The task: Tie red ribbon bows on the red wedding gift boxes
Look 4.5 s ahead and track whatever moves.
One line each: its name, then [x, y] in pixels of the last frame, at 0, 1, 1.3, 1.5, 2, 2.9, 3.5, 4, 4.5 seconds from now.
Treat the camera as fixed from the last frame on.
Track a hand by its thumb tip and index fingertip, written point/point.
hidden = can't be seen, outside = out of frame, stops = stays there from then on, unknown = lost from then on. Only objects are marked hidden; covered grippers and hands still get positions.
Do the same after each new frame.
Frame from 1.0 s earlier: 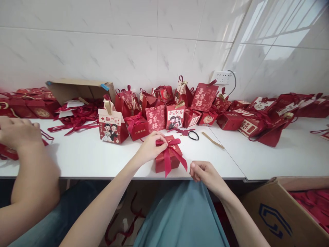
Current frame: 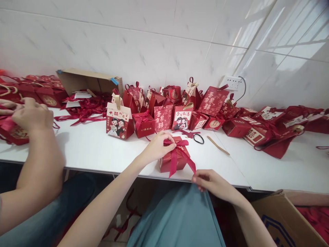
red gift box with red ribbon bow: [173, 156] [175, 154] [175, 154] [175, 155] [175, 154] [204, 165] [212, 158] [260, 173] [293, 200]
left hand: [175, 144]/[174, 145] [163, 139]/[160, 149] [163, 140]/[162, 149] [163, 141]/[162, 150] [163, 137]/[159, 148] [205, 189]/[210, 212] [182, 158]/[182, 153] [178, 171]/[191, 159] [178, 167]/[191, 158]
right hand: [190, 178]/[193, 184] [184, 139]/[189, 151] [184, 139]/[190, 151] [185, 140]/[189, 151] [189, 172]/[188, 143] [198, 179]/[243, 154] [209, 172]/[237, 147] [297, 186]/[247, 168] [283, 215]/outside

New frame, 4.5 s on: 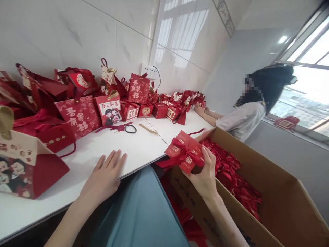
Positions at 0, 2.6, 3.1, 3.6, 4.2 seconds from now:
bride-and-groom gift box with gold loop: [23, 165] [23, 165] [7, 183] [114, 129] [96, 142]
left hand: [111, 175]/[125, 156] [120, 183]/[126, 158] [124, 169]/[127, 160] [125, 180]/[127, 167] [77, 123]/[73, 124]

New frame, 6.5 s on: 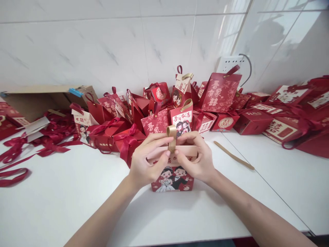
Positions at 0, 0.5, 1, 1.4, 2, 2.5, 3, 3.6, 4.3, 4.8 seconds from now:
bride-and-groom gift box with gold loop: [173, 169] [175, 160] [175, 172] [172, 173] [172, 171] [171, 170] [171, 170] [171, 171] [167, 175] [165, 173]
left hand: [166, 152]/[174, 140] [168, 153]/[175, 145] [169, 155]/[175, 146] [166, 153]/[173, 141] [166, 151]/[172, 139] [166, 151]/[168, 130] [168, 149]/[162, 130] [167, 151]/[172, 147] [164, 148]/[171, 141] [162, 151]/[163, 142]
right hand: [176, 151]/[178, 143] [156, 150]/[154, 146] [172, 154]/[176, 151] [174, 150]/[180, 151] [175, 149]/[179, 149] [174, 152]/[180, 151] [174, 151]/[180, 151] [175, 151]/[179, 151] [173, 150]/[178, 149] [172, 152]/[178, 148]

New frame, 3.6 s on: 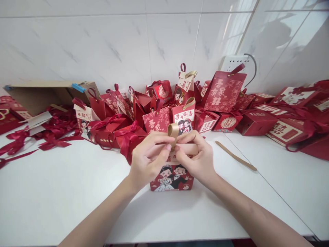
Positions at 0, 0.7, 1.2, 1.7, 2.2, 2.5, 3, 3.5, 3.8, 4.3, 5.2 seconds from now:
left hand: [169, 147]/[174, 143] [167, 144]/[174, 136] [164, 147]/[166, 138] [166, 148]/[177, 135] [168, 149]/[177, 136] [162, 142]/[174, 133] [165, 150]/[175, 133] stops

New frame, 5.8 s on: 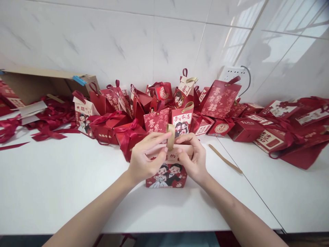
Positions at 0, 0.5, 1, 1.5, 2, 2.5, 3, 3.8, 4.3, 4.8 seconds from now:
bride-and-groom gift box with gold loop: [167, 167] [166, 167] [167, 168] [167, 163] [185, 130] [182, 135] [179, 129] [183, 134] [180, 132] [176, 138]
left hand: [165, 148]/[174, 134] [163, 148]/[175, 134] [163, 148]/[175, 134] [162, 144]/[157, 120] [173, 148]/[159, 124] [178, 163]/[158, 123] [162, 135]/[167, 135] [178, 158]/[164, 130] [174, 152]/[162, 132] [157, 132]/[169, 145]
right hand: [177, 148]/[178, 145] [174, 147]/[178, 147] [173, 148]/[178, 147] [173, 153]/[173, 151] [204, 120]/[202, 118] [206, 124]/[205, 119] [208, 123]/[196, 112] [207, 120]/[196, 117] [207, 121]/[194, 119] [194, 124]/[194, 136]

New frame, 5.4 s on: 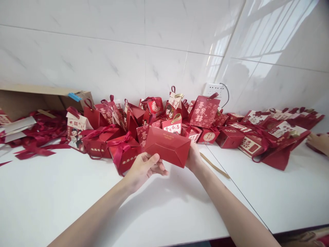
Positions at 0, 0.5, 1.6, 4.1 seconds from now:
left hand: [161, 155]/[160, 165] [153, 147]/[164, 150] [153, 142]/[165, 157] unknown

